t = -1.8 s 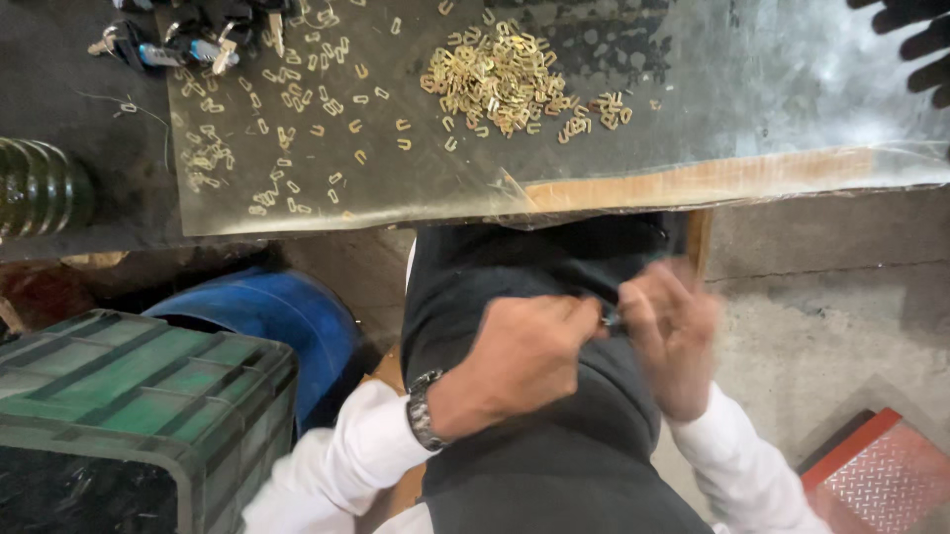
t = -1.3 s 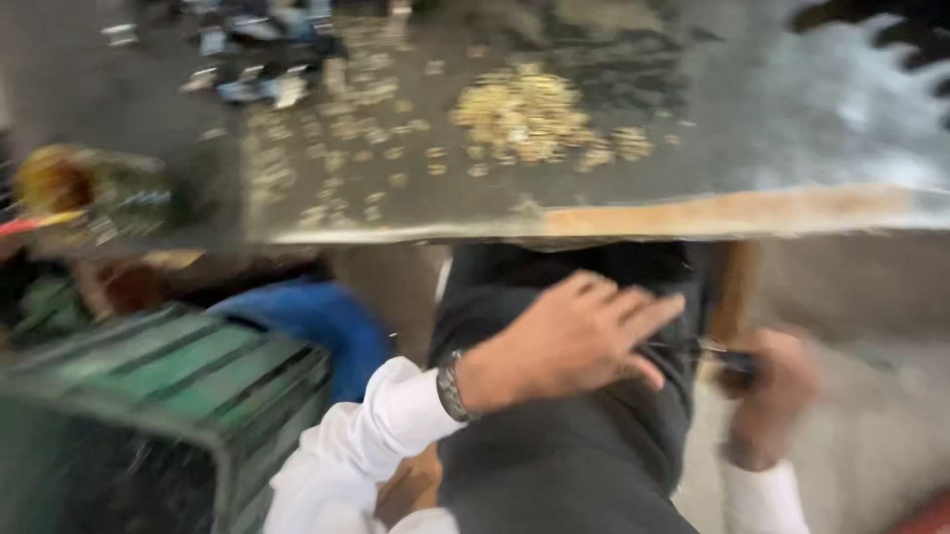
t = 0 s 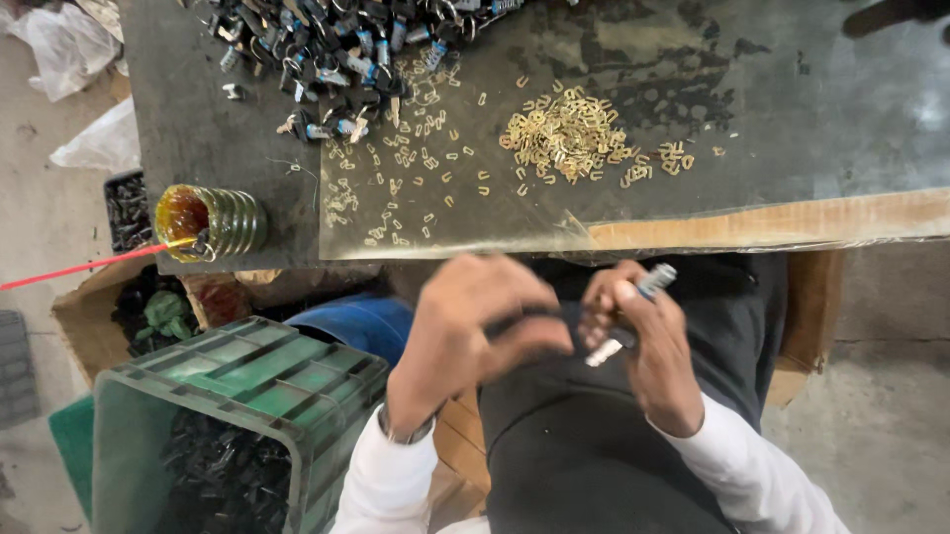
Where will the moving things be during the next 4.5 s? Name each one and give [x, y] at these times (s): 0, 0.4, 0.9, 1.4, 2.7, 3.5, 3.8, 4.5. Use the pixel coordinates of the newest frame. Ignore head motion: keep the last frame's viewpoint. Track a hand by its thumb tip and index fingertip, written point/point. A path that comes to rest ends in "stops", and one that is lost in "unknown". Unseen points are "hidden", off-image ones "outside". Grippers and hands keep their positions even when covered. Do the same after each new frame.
silver lock cylinder with keys: [652, 283] [680, 312] [661, 302] [661, 309] [626, 304] [662, 341] [677, 341] [713, 350]
black tubular lock housing: hidden hidden hidden hidden outside [782, 342] [754, 353] [773, 361]
small brass clip: hidden hidden [626, 303] [653, 294] hidden hidden hidden hidden
left hand: [562, 325]/[542, 296] [546, 263]/[534, 226] [616, 305]/[619, 287] [644, 303]/[642, 287] [628, 309]/[650, 302] [639, 338]/[672, 349] [651, 339]/[670, 340] [680, 358]/[681, 344]
right hand: [625, 278]/[611, 304] [693, 314]/[656, 323] [667, 319]/[647, 290] [671, 326]/[668, 320] outside [842, 354]/[823, 322] [803, 335]/[792, 334] [777, 331]/[782, 342]

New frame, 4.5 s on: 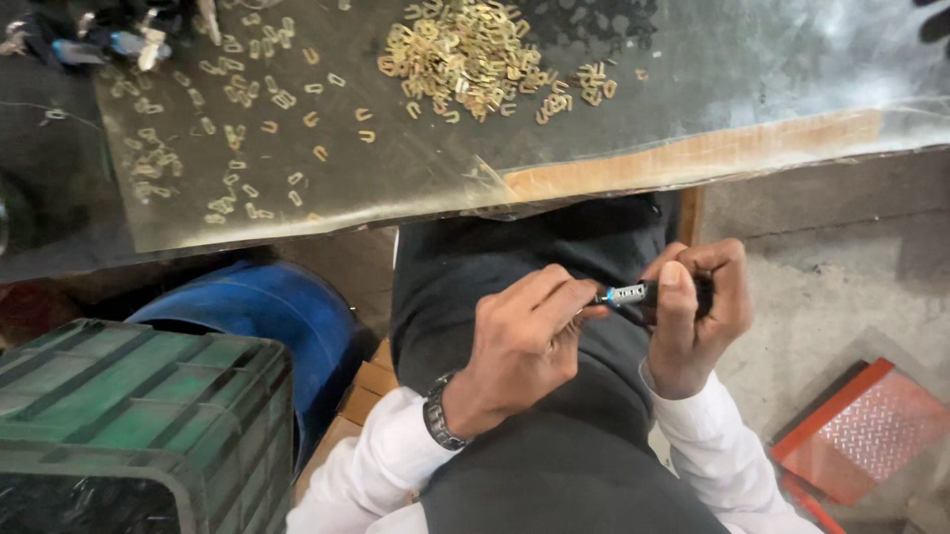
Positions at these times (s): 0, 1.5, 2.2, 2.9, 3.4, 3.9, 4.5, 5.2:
silver lock cylinder with keys: hidden hidden [520, 150] [616, 202] [564, 166] [562, 174] [543, 211] [559, 201]
small brass clip: hidden hidden hidden hidden [449, 222] [516, 191] [504, 195] [553, 193]
left hand: [592, 307]/[594, 294] outside [541, 145]/[518, 114] [418, 183]/[351, 136] [443, 228]/[430, 220] [502, 200]/[504, 184] [494, 203]/[493, 186] [541, 204]/[537, 187]
right hand: [678, 266]/[682, 274] [579, 304]/[586, 249] [550, 189]/[590, 65] [633, 207]/[594, 231] [580, 188]/[530, 187] [564, 199]/[534, 199] [556, 222]/[523, 244] [564, 214]/[545, 239]

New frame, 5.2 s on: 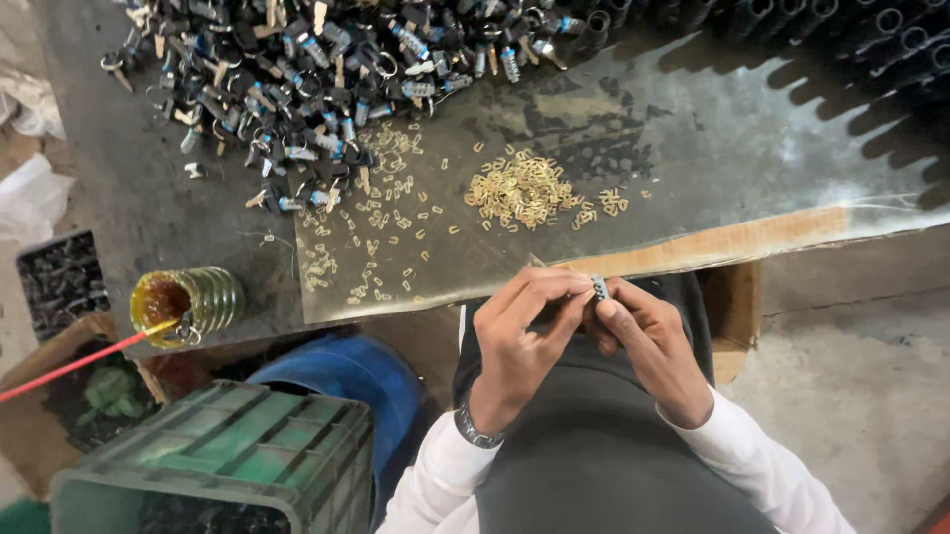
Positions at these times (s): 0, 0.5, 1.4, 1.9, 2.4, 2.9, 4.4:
silver lock cylinder with keys: [600, 289] [563, 297] [546, 285] [574, 283] [596, 301] [618, 313] hidden
black tubular lock housing: [592, 33] [592, 33] [587, 40] [735, 228] [713, 304] [668, 319] hidden
left hand: [583, 294]/[579, 283] [565, 309]/[570, 289] [549, 295]/[557, 278] [551, 295]/[580, 265] [583, 314]/[597, 308] [599, 317]/[607, 310] [630, 338]/[623, 291]
right hand: [603, 299]/[591, 318] [669, 240]/[670, 230] [595, 56]/[603, 12] [724, 248]/[728, 194] [669, 313]/[720, 288] [684, 313]/[688, 299] [846, 308]/[830, 289]

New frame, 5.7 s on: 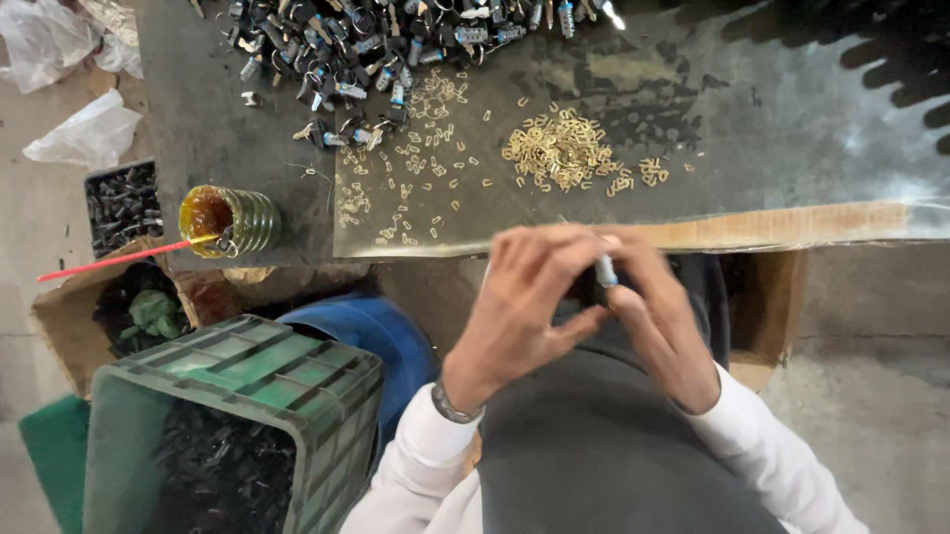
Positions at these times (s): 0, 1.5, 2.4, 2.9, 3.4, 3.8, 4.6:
silver lock cylinder with keys: [606, 271] [648, 274] [631, 291] [630, 309] [611, 290] [588, 258] [668, 292]
black tubular lock housing: hidden hidden hidden hidden outside outside [711, 296]
left hand: [608, 313]/[608, 243] [601, 276]/[602, 264] [619, 283]/[617, 269] [630, 310]/[633, 287] [618, 299]/[616, 280] [596, 266]/[604, 249] [637, 301]/[634, 287]
right hand: [626, 290]/[606, 257] [650, 282]/[623, 280] [628, 313]/[648, 300] [634, 331]/[651, 306] outside outside [741, 276]/[737, 277]

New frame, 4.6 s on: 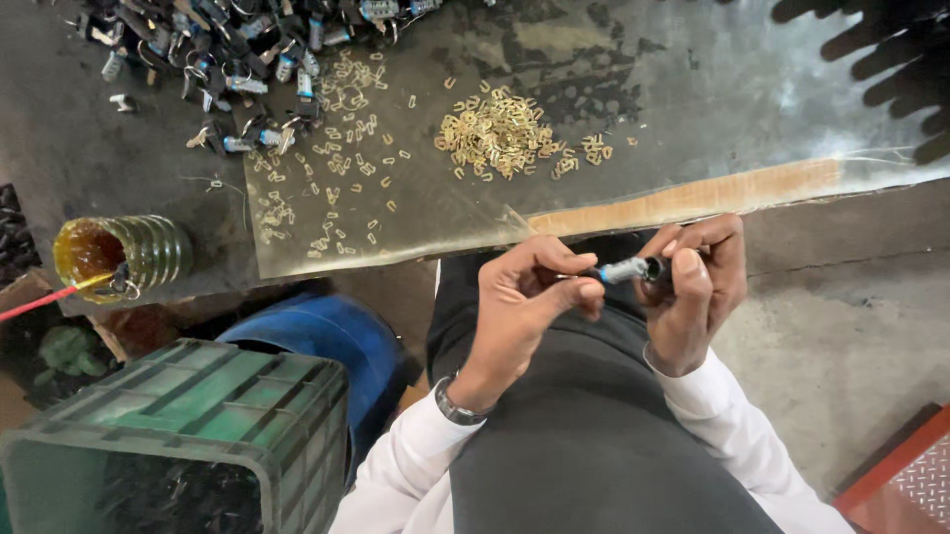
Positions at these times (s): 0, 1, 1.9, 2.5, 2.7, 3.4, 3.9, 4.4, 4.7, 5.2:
silver lock cylinder with keys: hidden hidden [543, 240] [593, 264] [577, 251] [590, 262] [582, 260] [578, 266] [586, 282] [526, 248]
small brass clip: hidden hidden hidden hidden [449, 250] [559, 262] [571, 263] [576, 260] hidden hidden
left hand: [591, 284]/[587, 270] [511, 233]/[487, 198] [533, 290]/[511, 253] [471, 253]/[459, 231] [443, 258]/[437, 256] [551, 266]/[550, 258] [556, 264]/[555, 255] [568, 266]/[564, 254] [577, 283]/[580, 258] [520, 251]/[535, 241]
right hand: [689, 248]/[685, 247] [763, 269]/[771, 257] [547, 255]/[511, 237] [605, 265]/[570, 277] [590, 269]/[562, 259] [584, 277]/[604, 254] [597, 275]/[591, 256] [590, 281]/[592, 271] [594, 297]/[595, 287] [917, 43]/[923, 41]

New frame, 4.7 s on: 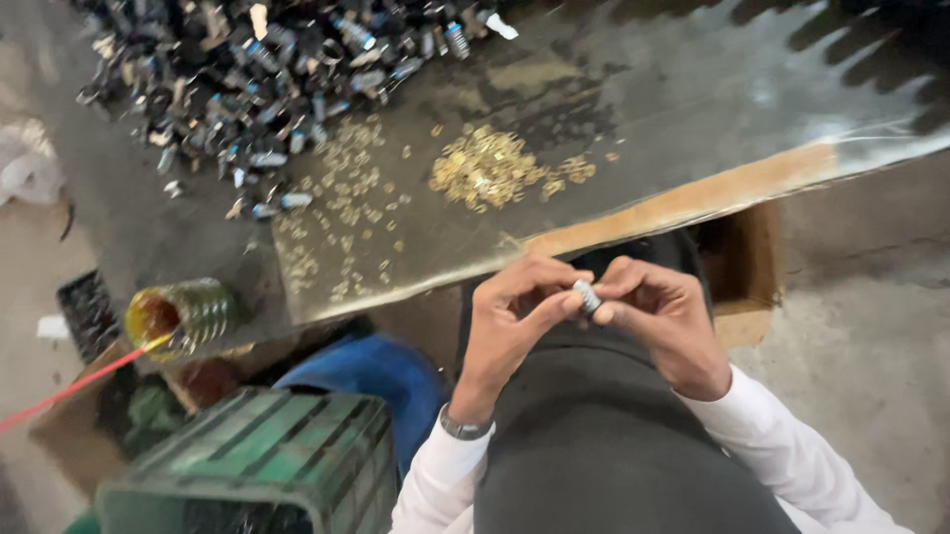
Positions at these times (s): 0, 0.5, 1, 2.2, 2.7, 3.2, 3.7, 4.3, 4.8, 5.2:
silver lock cylinder with keys: [586, 297] [521, 271] [539, 273] [572, 284] [541, 265] [583, 262] [640, 292] hidden hidden hidden
black tubular lock housing: hidden hidden hidden [666, 263] [653, 260] [670, 272] [676, 290] [697, 310] hidden hidden
left hand: [576, 298]/[576, 274] [514, 274]/[529, 263] [544, 278]/[558, 256] [553, 309]/[555, 300] [528, 288]/[539, 275] [545, 286]/[581, 323] [612, 305]/[614, 326] [672, 321]/[665, 309] [512, 320]/[613, 286] [330, 156]/[315, 143]
right hand: [598, 310]/[597, 301] [874, 22]/[887, 17] unknown

